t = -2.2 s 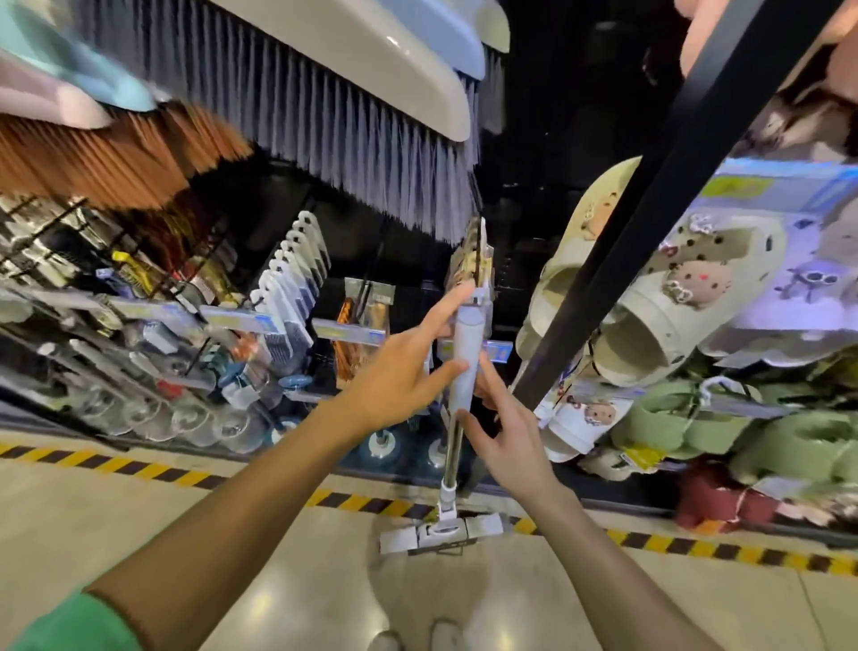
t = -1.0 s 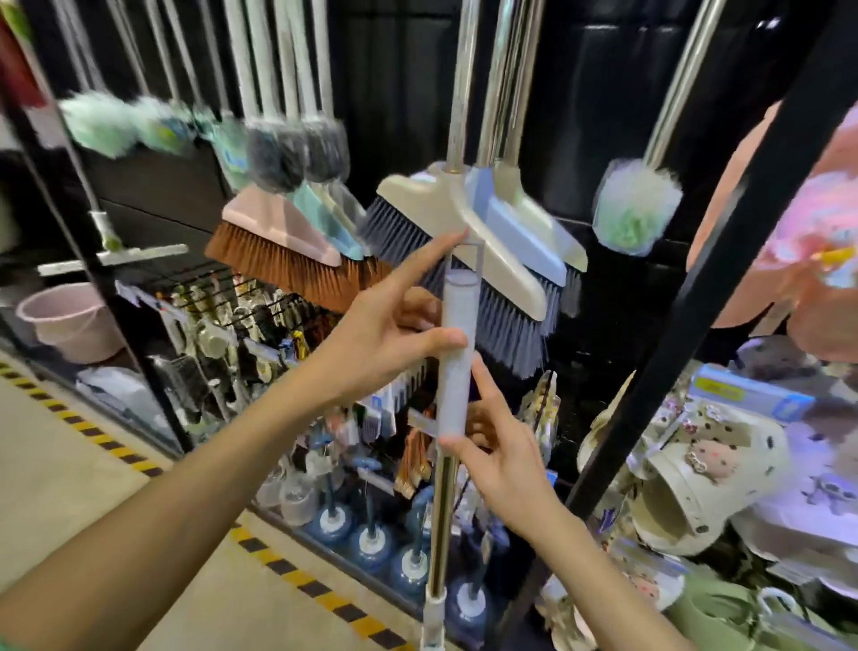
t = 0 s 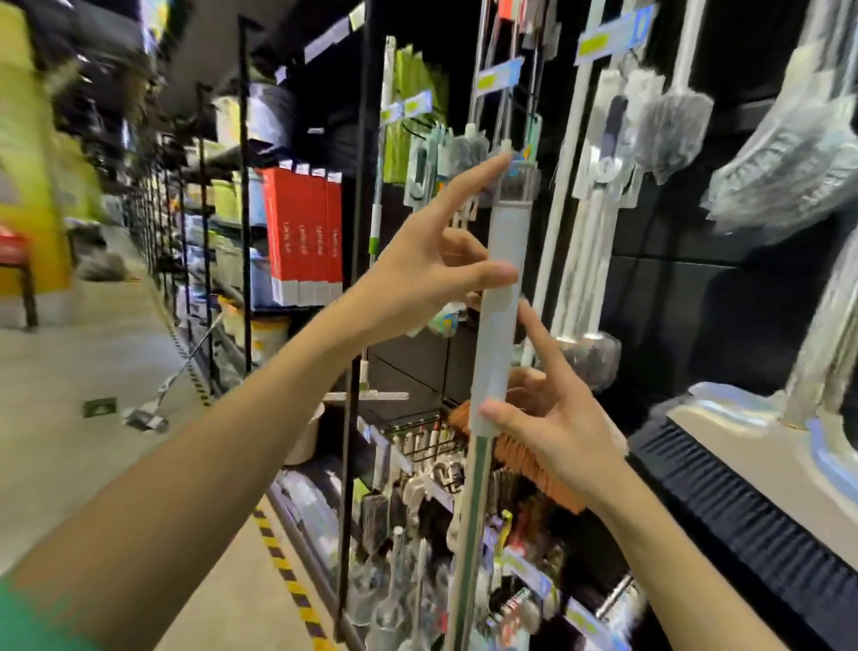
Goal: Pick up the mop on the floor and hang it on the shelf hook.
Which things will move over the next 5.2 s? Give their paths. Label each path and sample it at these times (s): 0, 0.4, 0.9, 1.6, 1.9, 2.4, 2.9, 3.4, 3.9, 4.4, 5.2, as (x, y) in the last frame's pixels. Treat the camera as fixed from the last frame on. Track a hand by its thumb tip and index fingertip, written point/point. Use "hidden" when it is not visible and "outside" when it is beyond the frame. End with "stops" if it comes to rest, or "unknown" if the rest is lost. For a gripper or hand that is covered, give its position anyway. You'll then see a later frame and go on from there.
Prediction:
white sponge mop with steel pole: (466, 564) (372, 479) (317, 390) (275, 318) (249, 302) (220, 293) (224, 278) (253, 263) (286, 249) (309, 237) (342, 222)
left hand: (510, 274)/(500, 160) (394, 258)/(383, 169) (333, 236)/(320, 175) (274, 206)/(262, 158) (249, 198)/(237, 156) (227, 195)/(219, 161) (229, 197)/(224, 169) (255, 195)/(255, 170) (279, 185)/(280, 162) (296, 172)/(296, 151) (327, 162)/(327, 143)
right hand: (478, 397)/(523, 293) (375, 362)/(401, 274) (319, 317)/(334, 252) (268, 265)/(279, 218) (246, 254)/(253, 208) (222, 247)/(228, 205) (225, 240)/(231, 206) (250, 230)/(258, 201) (273, 218)/(277, 191) (289, 207)/(293, 179) (326, 197)/(324, 170)

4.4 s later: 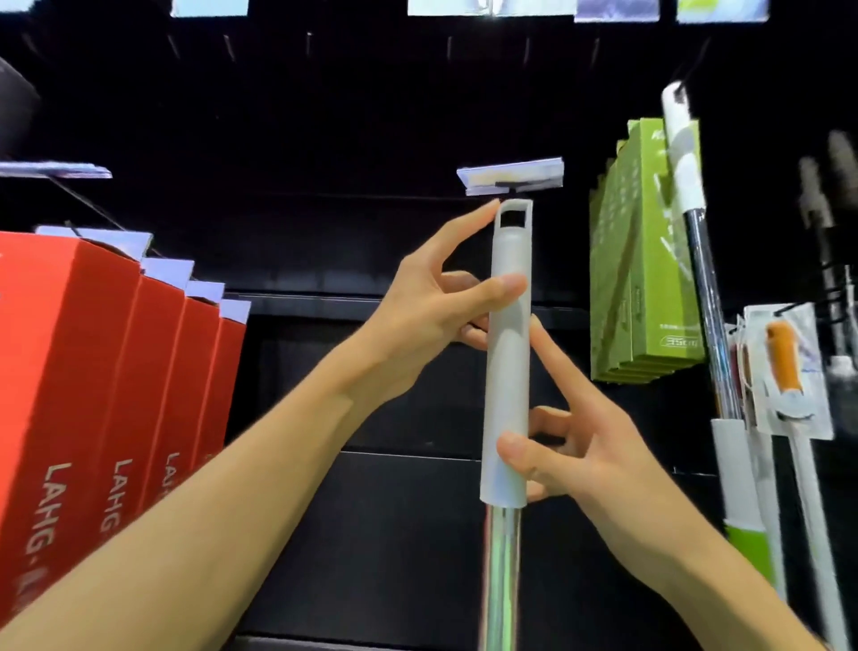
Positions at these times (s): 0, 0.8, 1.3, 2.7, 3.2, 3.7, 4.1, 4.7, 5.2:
white sponge mop with steel pole: (501, 584) (515, 471) (498, 469) (477, 522) (473, 549) (472, 590) stops
left hand: (518, 281)/(500, 205) (519, 275)/(500, 221) (503, 315)/(488, 263) (481, 369)/(469, 326) (478, 370)/(467, 329) (421, 512)/(416, 481) outside outside unknown
right hand: (496, 447)/(525, 311) (496, 383)/(527, 297) (483, 407)/(503, 332) (475, 414)/(492, 365) (475, 419)/(489, 375) (482, 515)/(493, 479) outside outside unknown

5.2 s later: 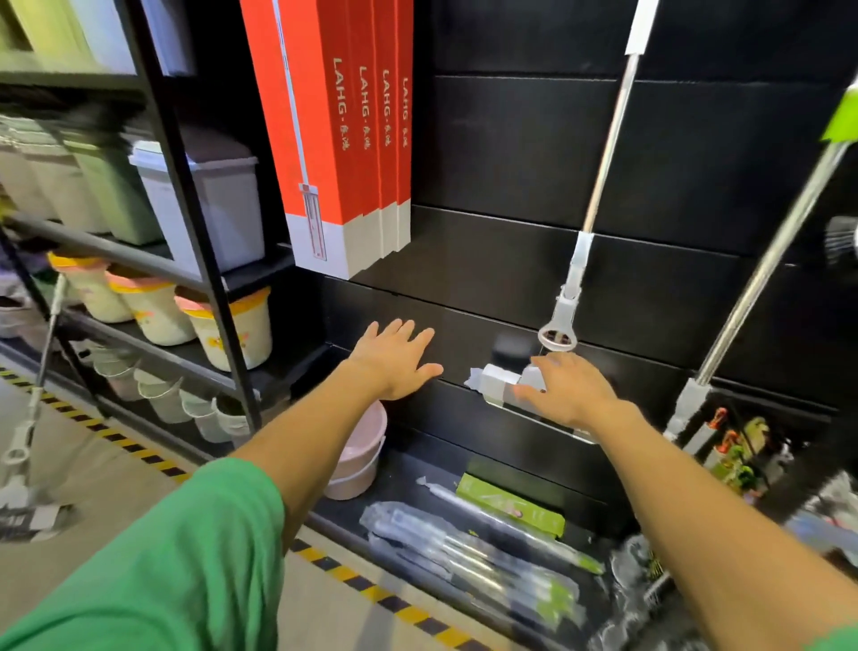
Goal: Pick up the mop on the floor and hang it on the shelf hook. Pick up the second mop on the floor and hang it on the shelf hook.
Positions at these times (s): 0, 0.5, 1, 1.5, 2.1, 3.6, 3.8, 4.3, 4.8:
left hand: (438, 363)/(428, 324) (520, 412)/(526, 362) outside unknown
right hand: (516, 387)/(534, 365) (606, 456)/(649, 423) outside unknown

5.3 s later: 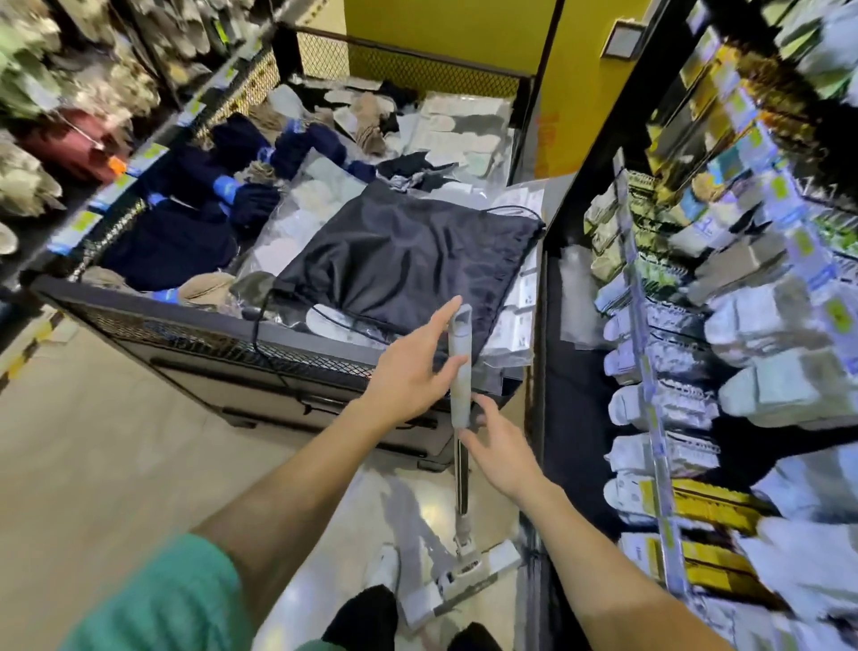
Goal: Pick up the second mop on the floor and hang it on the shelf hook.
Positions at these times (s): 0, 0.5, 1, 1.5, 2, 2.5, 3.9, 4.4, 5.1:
white sponge mop with steel pole: (461, 483) (457, 506) (418, 557) outside outside hidden hidden hidden hidden
left hand: (461, 352)/(452, 291) (460, 388)/(429, 321) (361, 505)/(295, 454) outside unknown
right hand: (460, 427)/(468, 393) (453, 454)/(450, 411) (378, 554)/(364, 485) outside unknown

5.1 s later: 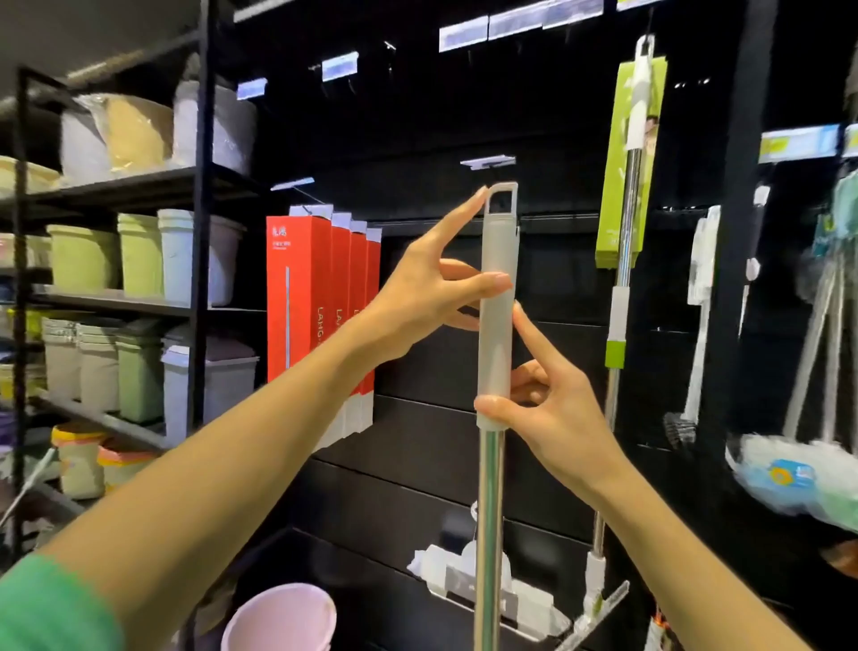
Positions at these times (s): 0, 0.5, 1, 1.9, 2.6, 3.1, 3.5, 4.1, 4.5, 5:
white sponge mop with steel pole: (488, 570) (490, 480) (487, 403) (503, 319) (507, 321) (510, 331) (513, 336) (514, 341) (511, 347) (513, 392)
left hand: (508, 278)/(478, 186) (502, 270)/(482, 205) (479, 268)/(472, 216) (489, 230)/(482, 186) (497, 234)/(493, 194) (500, 245)/(495, 208) (504, 249)/(498, 212) (509, 256)/(503, 224) (508, 259)/(502, 228) (488, 327)/(489, 306)
right hand: (470, 394)/(516, 296) (479, 348)/(507, 279) (466, 323)/(487, 271) (479, 280)/(491, 236) (483, 278)/(497, 240) (488, 289)/(500, 251) (493, 291)/(506, 253) (497, 294)/(512, 259) (498, 294)/(513, 261) (515, 325)/(520, 310)

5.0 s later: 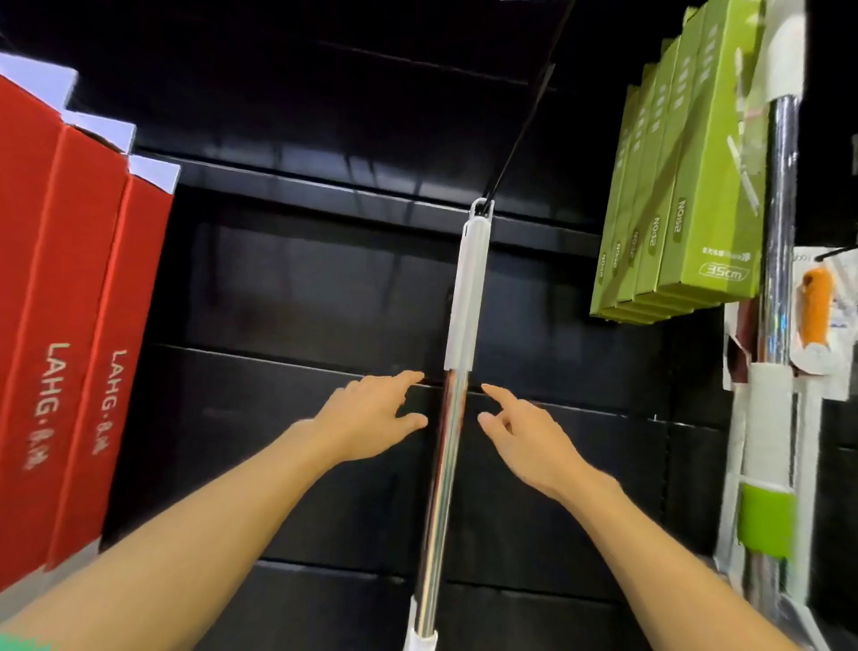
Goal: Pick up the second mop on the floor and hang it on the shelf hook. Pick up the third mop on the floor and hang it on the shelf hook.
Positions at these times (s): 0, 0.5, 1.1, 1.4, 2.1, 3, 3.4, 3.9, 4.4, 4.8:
left hand: (425, 414)/(421, 365) outside unknown
right hand: (482, 412)/(483, 380) outside unknown

